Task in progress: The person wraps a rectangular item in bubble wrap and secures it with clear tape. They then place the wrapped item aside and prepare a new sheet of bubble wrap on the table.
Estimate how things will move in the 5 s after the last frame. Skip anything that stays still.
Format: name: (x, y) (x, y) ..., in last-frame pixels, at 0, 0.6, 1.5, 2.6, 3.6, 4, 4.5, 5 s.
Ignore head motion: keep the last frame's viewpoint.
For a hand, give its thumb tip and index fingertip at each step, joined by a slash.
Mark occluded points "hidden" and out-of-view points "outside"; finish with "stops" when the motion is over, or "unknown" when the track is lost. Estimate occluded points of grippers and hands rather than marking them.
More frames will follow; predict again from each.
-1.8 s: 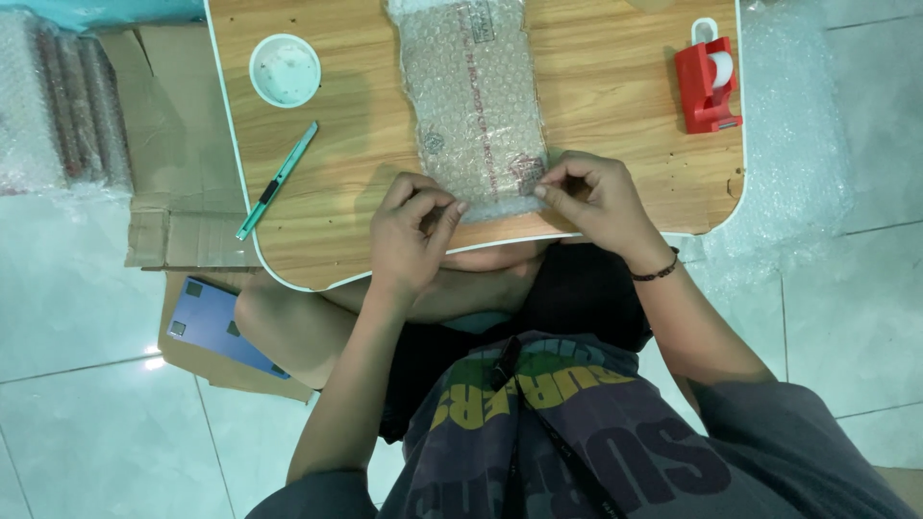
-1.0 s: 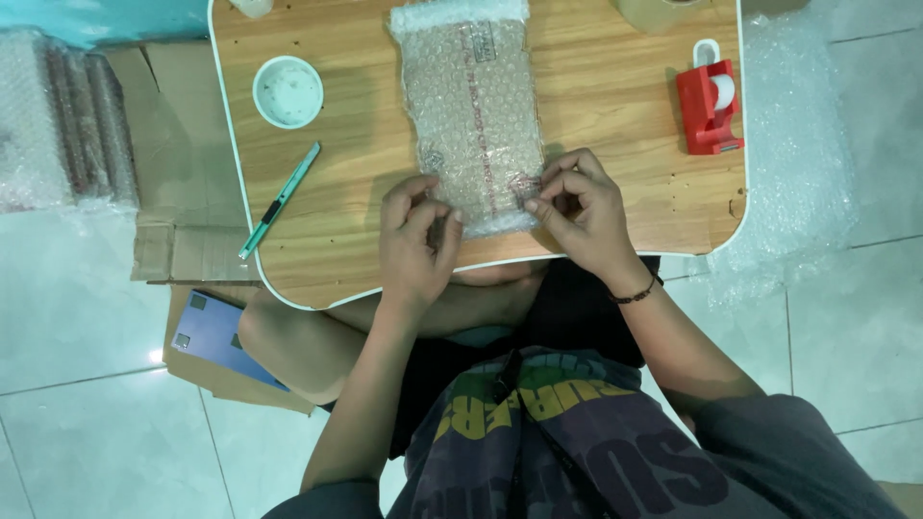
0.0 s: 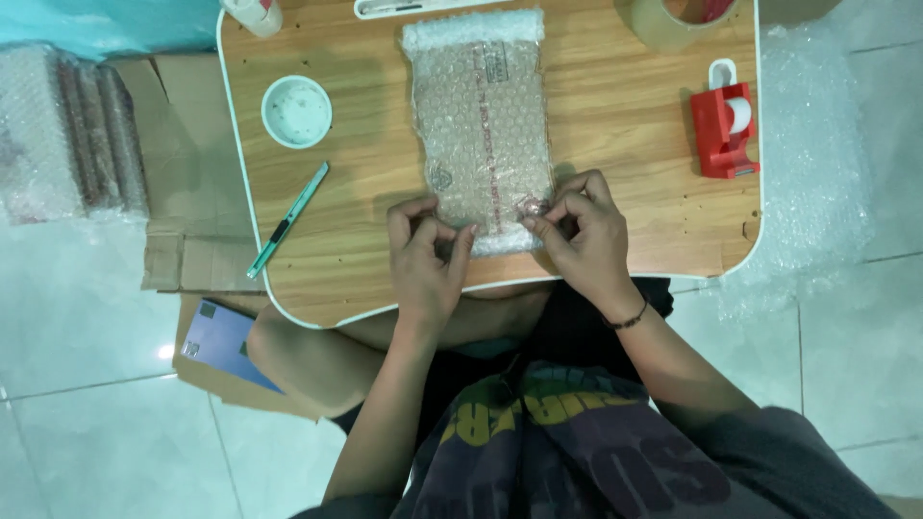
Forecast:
bubble-wrapped cardboard package: (480, 133) (483, 122) (475, 139) (478, 152) (473, 150) (475, 149) (476, 153) (475, 163)
left hand: (476, 224)/(450, 244) (472, 213)/(449, 232) (464, 220)/(449, 241) (466, 239)/(415, 203) (518, 272)/(495, 223) (524, 267)/(505, 217) (542, 279)/(538, 226) (560, 280)/(577, 242)
right hand: (525, 213)/(549, 221) (522, 207)/(550, 210) (523, 211)/(562, 201) (525, 218)/(543, 183) (556, 211)/(556, 169) (562, 230)/(556, 171) (568, 208)/(562, 181) (571, 203)/(562, 187)

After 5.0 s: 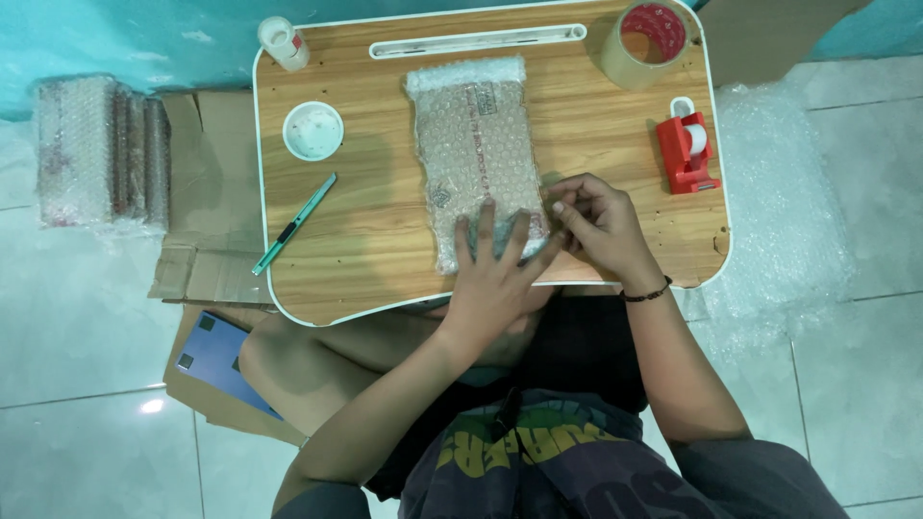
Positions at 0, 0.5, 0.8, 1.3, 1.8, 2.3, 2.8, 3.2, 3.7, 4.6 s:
bubble-wrapped cardboard package: (476, 163) (483, 162) (429, 130) (481, 172) (477, 178) (478, 168) (483, 157) (494, 176) (453, 191) (487, 205)
left hand: (550, 270)/(561, 228) (534, 249)/(529, 229) (338, 179)/(355, 178) (414, 170)/(374, 138) (428, 239)/(406, 195) (473, 223)/(408, 181) (404, 199)/(379, 183) (453, 226)/(416, 192) (393, 243)/(331, 205) (399, 203)/(376, 153)
right hand: (559, 205)/(551, 192) (564, 199)/(556, 188) (591, 179)/(598, 141) (563, 169)/(580, 108) (537, 230)/(529, 156) (502, 219)/(509, 185) (554, 241)/(558, 218) (523, 268)/(523, 251) (513, 226)/(512, 210) (559, 178)/(563, 136)

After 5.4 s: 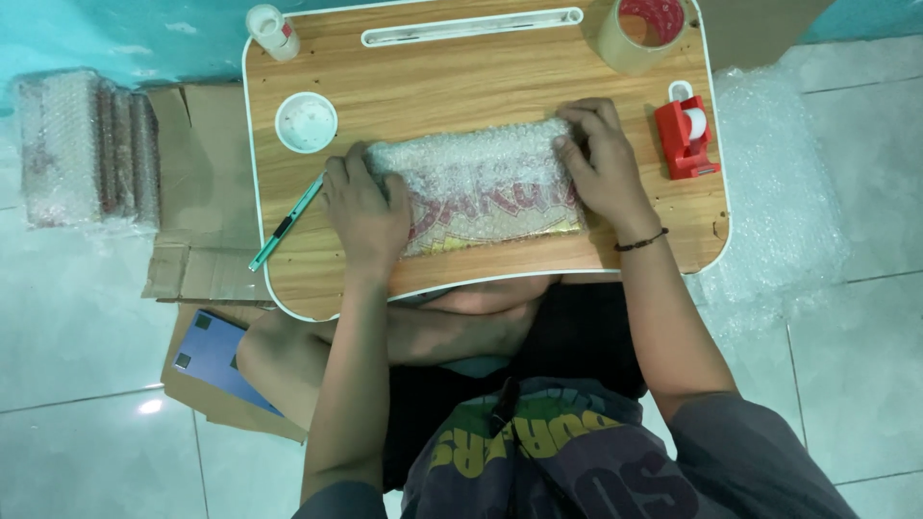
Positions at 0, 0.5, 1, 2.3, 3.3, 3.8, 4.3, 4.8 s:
bubble-wrapped cardboard package: (476, 187) (473, 184) (443, 177) (462, 169) (466, 203) (221, 252) (40, 336) (17, 332)
left hand: (390, 179)/(366, 146) (409, 206)/(379, 167) (404, 207)/(373, 167) (405, 189)/(372, 162) (388, 235)/(368, 209) (204, 353)/(180, 327) (103, 428)/(116, 412) (117, 378)/(116, 370)
right hand: (556, 141)/(559, 116) (571, 166)/(576, 132) (559, 172)/(563, 132) (550, 165)/(570, 114) (572, 151)/(568, 119) (562, 167)/(559, 147) (560, 172)/(556, 158) (553, 166)/(548, 156)

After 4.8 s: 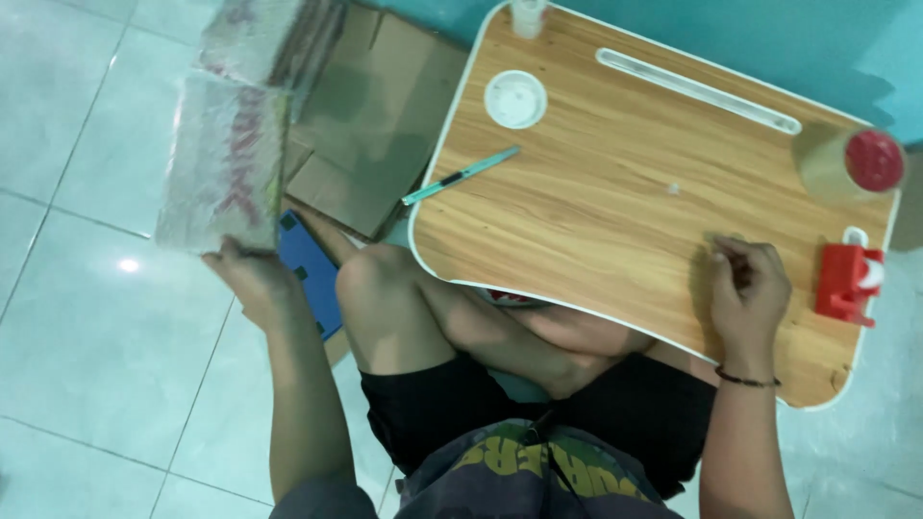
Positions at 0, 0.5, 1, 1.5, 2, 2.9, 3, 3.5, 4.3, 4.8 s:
bubble-wrapped cardboard package: (226, 166) (213, 73) (235, 47) (242, 49) (243, 43) (258, 40) stops
blue plate with black pads: (307, 274) (307, 274) (307, 274) (307, 274) (307, 274) (307, 274) (307, 274) (307, 274) (292, 254) (293, 257)
left hand: (224, 241)/(221, 232) (205, 142)/(207, 135) (217, 76)/(231, 69) (240, 76)/(205, 88) (279, 83)/(218, 61) (389, 280)/(372, 255) (387, 274)/(376, 252) (379, 264)/(372, 248) (318, 254)/(250, 262) (331, 260)/(255, 259)
right hand: (718, 255)/(719, 244) (736, 251)/(731, 245) (748, 251)/(747, 247) (748, 249)/(747, 243) (751, 249)/(752, 244) (756, 292)/(746, 291) (746, 308)/(739, 310) (726, 317)/(713, 317) (701, 300)/(687, 306) (712, 308)/(693, 298)

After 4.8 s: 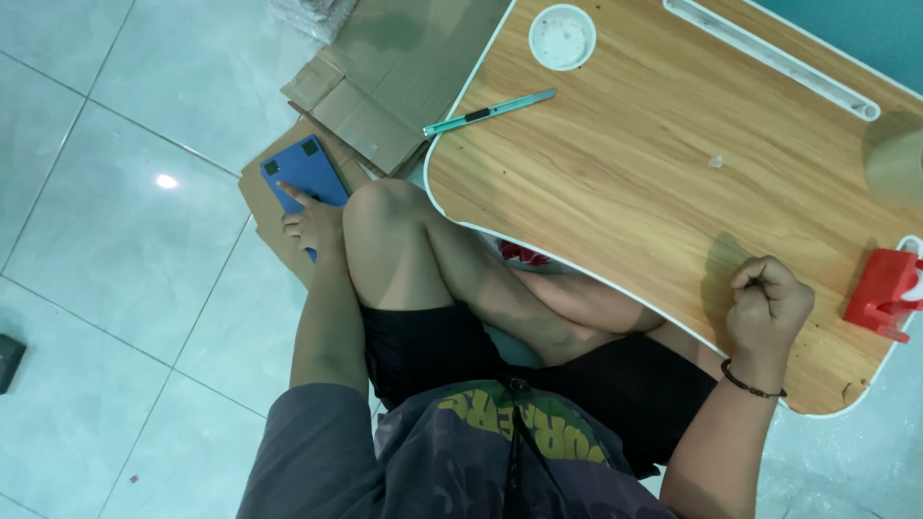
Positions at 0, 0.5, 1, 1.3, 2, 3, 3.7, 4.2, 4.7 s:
bubble wrap sheet: hidden hidden hidden hidden hidden hidden (885, 408) outside outside
blue plate with black pads: (313, 190) (305, 190) (306, 189) (299, 187) (301, 192) (390, 216) stops
left hand: (352, 200)/(276, 187) (350, 196)/(274, 193) (346, 194)/(279, 194) (335, 189)/(273, 196) (340, 185)/(284, 188) (415, 220)/(402, 196) unknown
right hand: (752, 301)/(733, 287) (757, 304)/(736, 283) (757, 301)/(737, 279) (761, 300)/(740, 278) (752, 295)/(731, 274) (839, 428)/(853, 428) (863, 377)/(887, 370) outside outside

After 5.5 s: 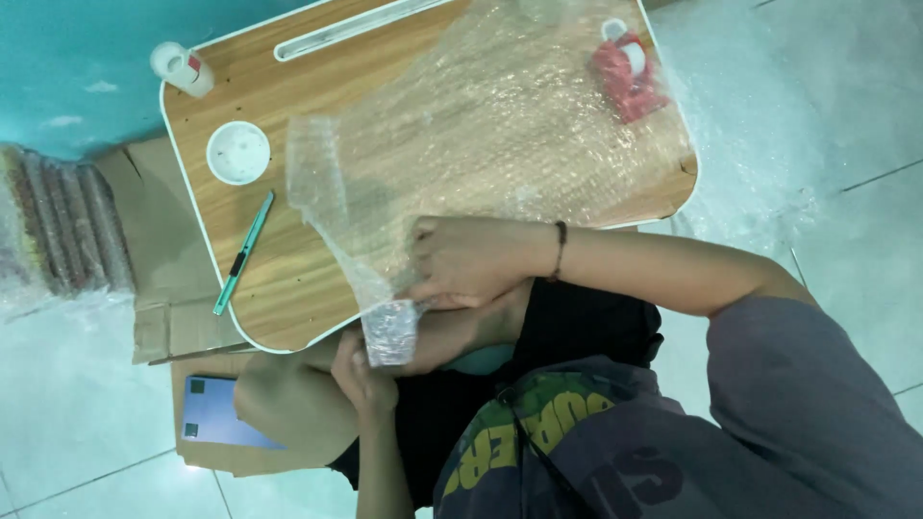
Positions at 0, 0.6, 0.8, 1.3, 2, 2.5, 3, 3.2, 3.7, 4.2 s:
bubble wrap sheet: (483, 151) (470, 153) (463, 157) (420, 164) (414, 160) (420, 159) (414, 163) (416, 163) (411, 174) (390, 178)
green utility knife: (245, 252) (245, 252) (245, 252) hidden hidden (197, 159) (203, 87) (191, 96) stops
left hand: (352, 353)/(384, 331) (379, 310)/(326, 261) (298, 284)/(294, 258) (222, 237)/(225, 211) (161, 173)/(197, 177) (146, 94)/(143, 99) (155, 48)/(199, 100) (138, 32)/(150, 74) (340, 249)/(294, 215) (393, 306)/(363, 252)
right hand: (425, 300)/(403, 300) (413, 304)/(393, 288) (425, 266)/(402, 234) (479, 179)/(477, 119) (475, 176)/(478, 119) (474, 178)/(475, 118) (469, 179)/(470, 116) (470, 183)/(472, 122) (469, 188)/(470, 131) (521, 260)/(496, 179)

